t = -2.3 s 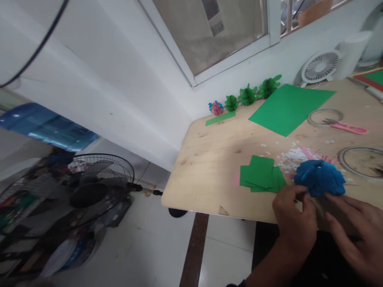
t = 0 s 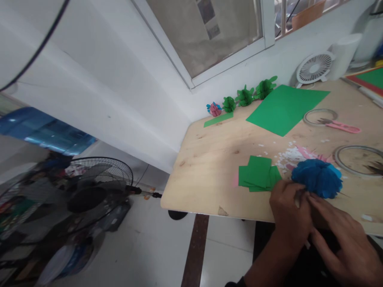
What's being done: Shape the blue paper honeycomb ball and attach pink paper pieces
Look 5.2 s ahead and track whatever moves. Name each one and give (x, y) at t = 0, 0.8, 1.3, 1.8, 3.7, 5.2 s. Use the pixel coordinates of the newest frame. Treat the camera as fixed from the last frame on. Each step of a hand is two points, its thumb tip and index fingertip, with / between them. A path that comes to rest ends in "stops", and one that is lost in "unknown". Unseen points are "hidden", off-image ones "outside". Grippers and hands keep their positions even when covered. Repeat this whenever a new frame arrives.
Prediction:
blue paper honeycomb ball: (317, 178) (316, 179) (313, 184) (310, 184) (296, 193) (293, 193)
left hand: (303, 197)/(307, 188) (299, 189)/(304, 192) (292, 196)/(302, 196) (288, 194)/(297, 196) (280, 184)/(278, 183) (276, 210)/(279, 207)

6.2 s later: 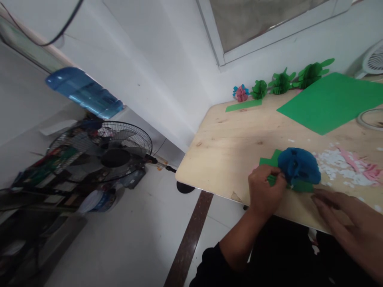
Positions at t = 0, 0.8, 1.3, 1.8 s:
blue paper honeycomb ball: (299, 166) (308, 163) (309, 163) (314, 163)
left hand: (281, 176)/(285, 179) (290, 174)/(295, 178) (289, 174)/(294, 175) (293, 174)/(299, 177)
right hand: (322, 207)/(318, 196) (309, 193)/(310, 189) unknown

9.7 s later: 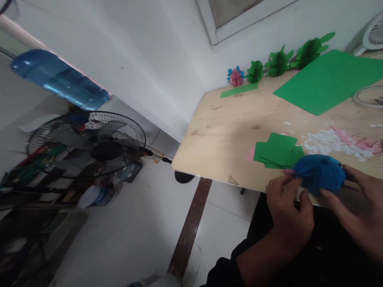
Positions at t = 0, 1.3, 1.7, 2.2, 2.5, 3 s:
left hand: (301, 194)/(304, 179) (303, 186)/(305, 180) (298, 188)/(305, 178) (297, 193)/(295, 177) (297, 193)/(293, 178) (297, 194)/(295, 183)

